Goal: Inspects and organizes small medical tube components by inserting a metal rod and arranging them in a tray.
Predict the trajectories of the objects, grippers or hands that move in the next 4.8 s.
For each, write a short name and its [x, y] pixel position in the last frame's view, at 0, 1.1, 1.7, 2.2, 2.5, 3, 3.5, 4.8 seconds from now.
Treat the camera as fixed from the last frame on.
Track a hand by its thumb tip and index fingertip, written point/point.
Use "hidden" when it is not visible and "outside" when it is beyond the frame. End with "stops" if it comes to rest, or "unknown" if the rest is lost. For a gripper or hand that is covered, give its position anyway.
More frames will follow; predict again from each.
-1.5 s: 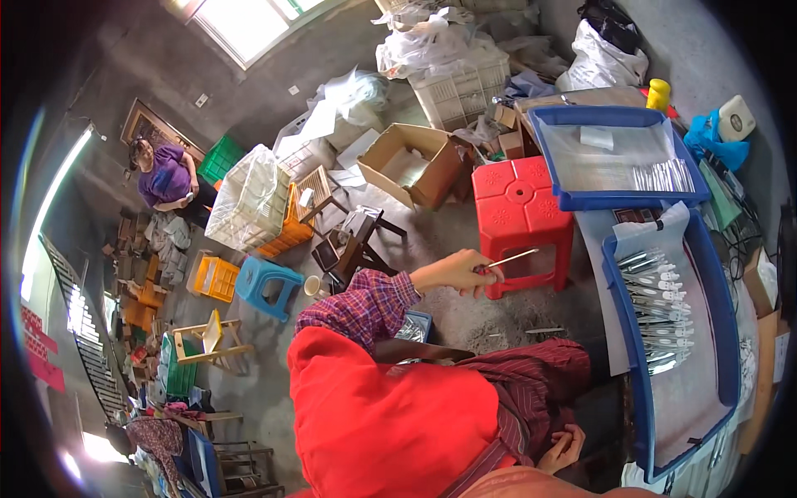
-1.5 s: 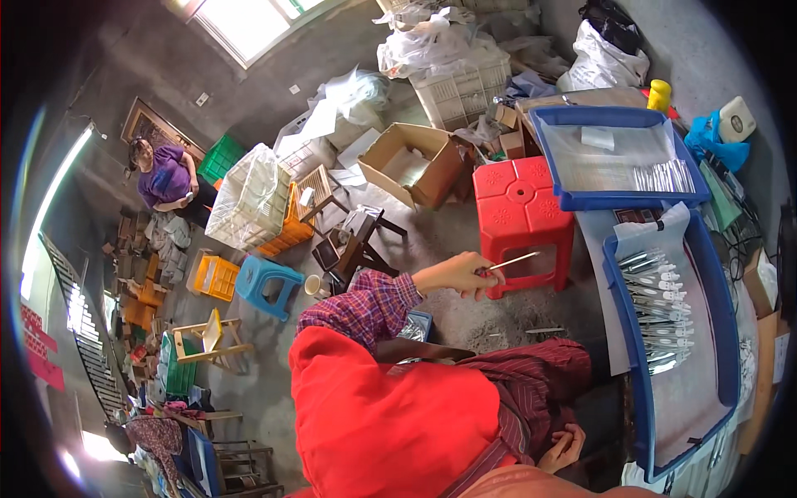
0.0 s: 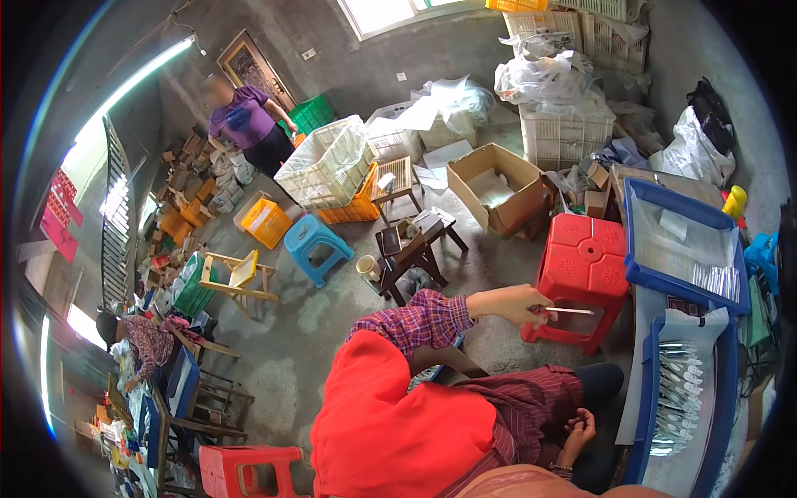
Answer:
red-handled screwdriver: [552, 310] [474, 184] [222, 250] [489, 297] [533, 326] [593, 367] [565, 414] [416, 204]
left hand: [543, 323]/[552, 318] [473, 218]/[479, 214] [241, 245]/[220, 243] [478, 317]/[496, 325] [459, 358]/[451, 369] [582, 379]/[582, 386] [551, 423]/[550, 428] [468, 284]/[396, 100]
right hand: [579, 420]/[579, 409] [597, 439]/[606, 423] [629, 250]/[652, 226] [575, 411]/[567, 409] [578, 463]/[574, 464] [569, 470]/[567, 472] [566, 474]/[564, 477] [579, 488]/[585, 491]

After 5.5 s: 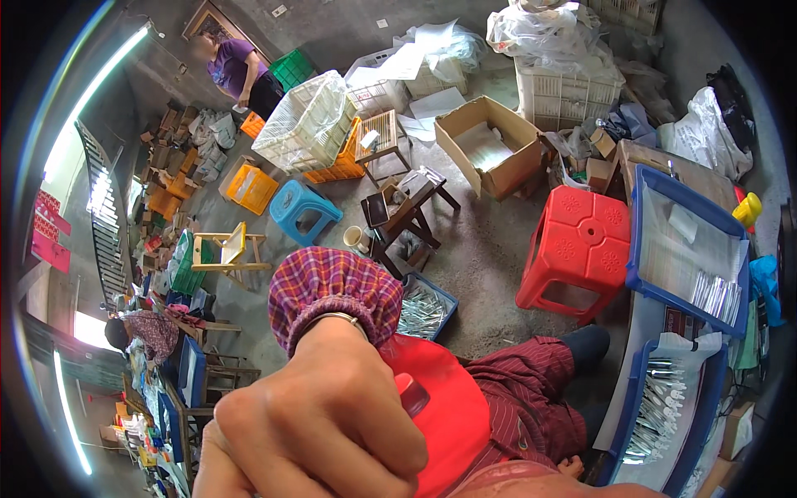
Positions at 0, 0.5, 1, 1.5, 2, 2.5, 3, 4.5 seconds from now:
red-handled screwdriver: [349, 433] [358, 431] [350, 419] [350, 414] [359, 409] [358, 405] [318, 416] [650, 317]
left hand: outside/[273, 475] outside/[266, 463] [262, 482]/[255, 449] [302, 493]/[274, 459] [293, 476]/[272, 432] outside outside [643, 331]/[651, 336]
right hand: [562, 459]/[568, 462] [564, 460]/[569, 464] [564, 463]/[568, 461] [563, 465]/[567, 463] [564, 464]/[569, 463] [564, 464]/[568, 464] [562, 465]/[567, 462] [537, 488]/[538, 486]

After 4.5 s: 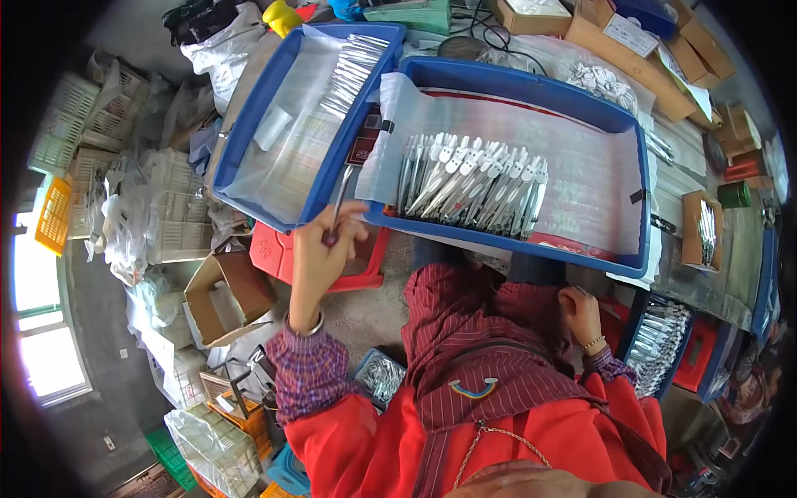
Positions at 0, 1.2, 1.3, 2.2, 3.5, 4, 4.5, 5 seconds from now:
red-handled screwdriver: [336, 214] [388, 116] [385, 117] [529, 289] [525, 326] [525, 324] [537, 322] [534, 320]
metal compass with white top: hidden [380, 171] [380, 171] [522, 324] [553, 336] [553, 336] [550, 331] [543, 333]
left hand: [352, 223]/[361, 208] [389, 137]/[381, 138] [387, 135]/[377, 135] [537, 304]/[539, 301] [509, 338]/[524, 319] [511, 336]/[525, 318] [527, 329]/[536, 316] [527, 326]/[535, 317]
right hand: [564, 298]/[562, 296] [547, 318]/[548, 315] [548, 317]/[549, 314] [535, 328]/[533, 303] [560, 327]/[554, 317] [559, 326]/[555, 316] [557, 323]/[552, 316] [551, 323]/[548, 319]

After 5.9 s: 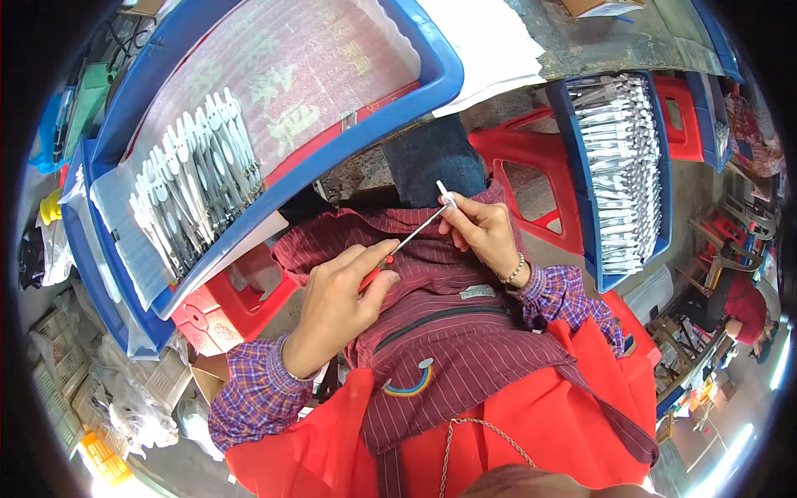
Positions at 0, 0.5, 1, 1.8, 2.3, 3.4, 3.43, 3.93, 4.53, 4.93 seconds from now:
metal compass with white top: [458, 215] [457, 214] [443, 220] [461, 203] [466, 196] [456, 214] stops
left hand: [390, 277]/[392, 243] [386, 267]/[390, 238] [373, 271]/[382, 242] [400, 269]/[395, 241] [398, 265]/[395, 236] [388, 282]/[389, 254] [389, 282]/[390, 254] [391, 280]/[392, 249] [378, 269]/[387, 252] [379, 253]/[390, 250]
right hand: [448, 209]/[437, 204] [446, 210]/[438, 210] [435, 212]/[430, 215] [447, 185]/[439, 191] [452, 178]/[443, 183] [445, 211]/[435, 204] [445, 210]/[435, 204] [446, 210]/[436, 198] [440, 213]/[435, 202] [438, 215]/[435, 203]

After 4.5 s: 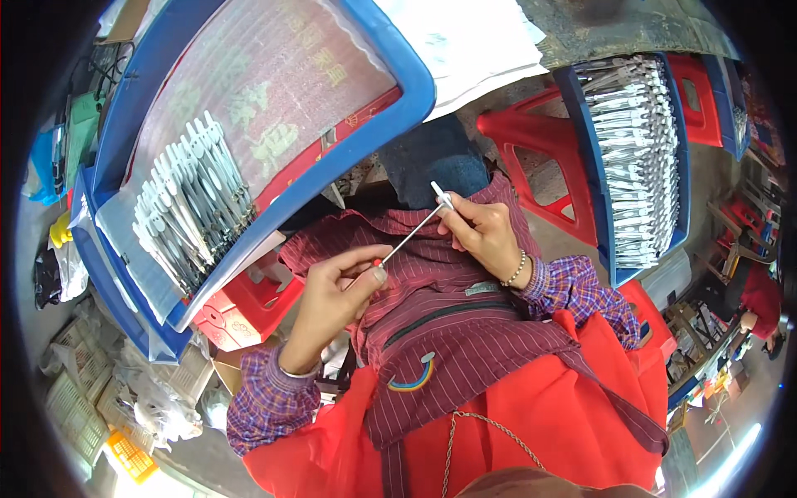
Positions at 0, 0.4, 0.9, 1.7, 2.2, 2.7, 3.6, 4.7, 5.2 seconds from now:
red-handled screwdriver: [386, 259] [388, 260] [389, 249] [377, 253] [407, 251] [407, 258] [576, 355] [379, 324] [144, 206]
metal compass with white top: [457, 215] [455, 215] [449, 214] [459, 208] [634, 185] [632, 142] hidden hidden hidden
left hand: [380, 274]/[390, 254] [378, 261]/[392, 254] [382, 268]/[390, 248] [374, 272]/[376, 251] [399, 274]/[399, 257] [402, 278]/[402, 261] [576, 371]/[595, 360] [393, 363]/[409, 345] [147, 222]/[151, 208]
right hand: [444, 212]/[439, 200] [442, 214]/[438, 201] [435, 210]/[441, 208] [453, 203]/[439, 201] [645, 173]/[639, 169] [633, 126]/[639, 125] [605, 147]/[601, 140] [482, 228]/[479, 220] [464, 222]/[460, 219]

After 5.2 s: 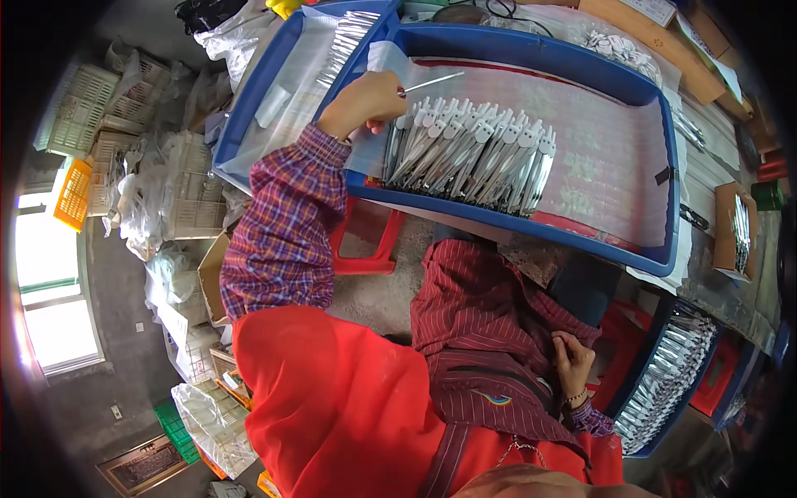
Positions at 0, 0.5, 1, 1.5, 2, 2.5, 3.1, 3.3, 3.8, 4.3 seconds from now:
red-handled screwdriver: [405, 91] [378, 84] [278, 83] [583, 320] [526, 330] [524, 339] [523, 337] [527, 335] [520, 335] [531, 332]
metal compass with white top: [390, 147] [382, 143] [391, 164] [565, 344] [564, 356] [568, 356] [560, 354] [558, 351] [551, 350] [551, 347]
left hand: [397, 102]/[400, 98] [383, 106]/[382, 108] [330, 105]/[337, 100] [569, 332]/[580, 318] [510, 346]/[529, 325] [505, 352]/[523, 336] [505, 351]/[523, 335] [513, 347]/[528, 331] [521, 336]/[521, 329] [518, 343]/[532, 329]
right hand: [558, 338]/[557, 334] [559, 333]/[561, 326] [562, 334]/[559, 328] [562, 349]/[565, 326] [575, 337]/[562, 329] [569, 342]/[564, 336] [561, 341]/[556, 338] [558, 340]/[556, 338] [552, 339]/[554, 340] [553, 336]/[554, 336]

